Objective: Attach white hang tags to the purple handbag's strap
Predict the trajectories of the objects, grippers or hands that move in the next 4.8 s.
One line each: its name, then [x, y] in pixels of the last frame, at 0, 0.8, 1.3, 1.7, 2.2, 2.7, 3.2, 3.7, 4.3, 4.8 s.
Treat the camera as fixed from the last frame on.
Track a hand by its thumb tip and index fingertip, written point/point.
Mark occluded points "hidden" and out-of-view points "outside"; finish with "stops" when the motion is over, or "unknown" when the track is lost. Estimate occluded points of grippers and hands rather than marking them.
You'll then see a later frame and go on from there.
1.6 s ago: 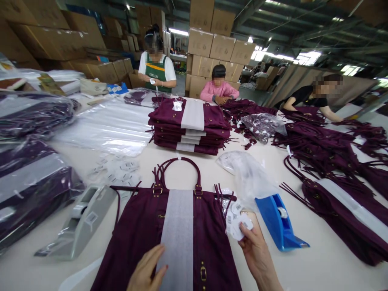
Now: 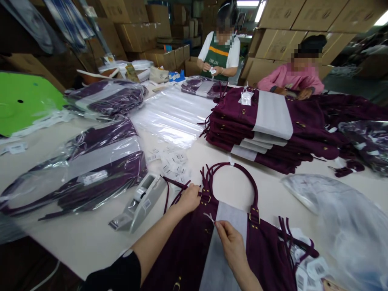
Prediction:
purple handbag with paper band: [224, 255] [225, 242] [226, 240] [226, 239] [222, 239] stops
white hang tag with ribbon: [243, 261] [232, 233] [232, 232] [233, 232] [209, 223] [211, 222] [210, 219] [205, 213] [201, 206] [199, 205]
left hand: [199, 202]/[201, 198] [208, 194]/[208, 193] [204, 196]/[210, 195] [204, 196]/[208, 195] [193, 188]/[197, 190] [193, 188]/[197, 189] [199, 191]/[202, 192] [199, 193]/[198, 193] [197, 224]/[200, 219] [202, 220]/[202, 205]
right hand: [216, 223]/[215, 231] [213, 197]/[212, 204] [214, 196]/[213, 205] [214, 198]/[213, 206] [206, 194]/[204, 191] [203, 189]/[200, 192] [205, 189]/[203, 192] [205, 209]/[211, 205] [199, 205]/[206, 209] [199, 207]/[198, 217]

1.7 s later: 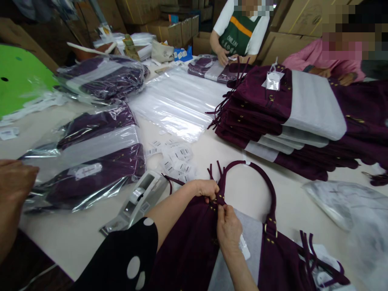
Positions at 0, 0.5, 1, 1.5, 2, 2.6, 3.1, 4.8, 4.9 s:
white hang tag with ribbon: [244, 247] [215, 233] [217, 231] [216, 228] [211, 221] [207, 215] [203, 215] [190, 220] [190, 220]
left hand: [211, 201]/[215, 200] [198, 191]/[203, 193] [198, 191]/[202, 191] [205, 195]/[209, 196] [205, 199]/[204, 198] [202, 240]/[205, 230] [209, 236]/[209, 214] [177, 165]/[180, 157] [176, 163]/[177, 156]
right hand: [223, 205]/[220, 211] [213, 200]/[211, 196] [209, 192]/[206, 195] [212, 193]/[210, 197] [211, 216]/[218, 212] [205, 215]/[213, 218] [206, 218]/[204, 227] unknown

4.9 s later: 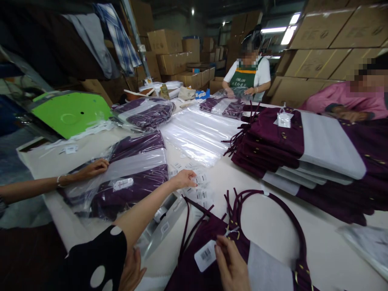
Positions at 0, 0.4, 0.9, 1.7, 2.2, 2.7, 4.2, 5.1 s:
purple handbag with paper band: [264, 276] [264, 276] [264, 276] [264, 276] [264, 276] [264, 276] outside outside
white barcode label: [199, 179] [199, 178] [198, 175] [233, 175] [298, 277] hidden hidden [253, 280]
left hand: [195, 186]/[196, 180] [192, 186]/[194, 180] [180, 188]/[181, 183] [176, 186]/[179, 183] [217, 256]/[218, 266] [226, 277]/[224, 289] unknown
right hand: [216, 246]/[215, 238] [185, 187]/[188, 185] [191, 172]/[190, 176] [222, 170]/[219, 172] [271, 257]/[262, 252] unknown

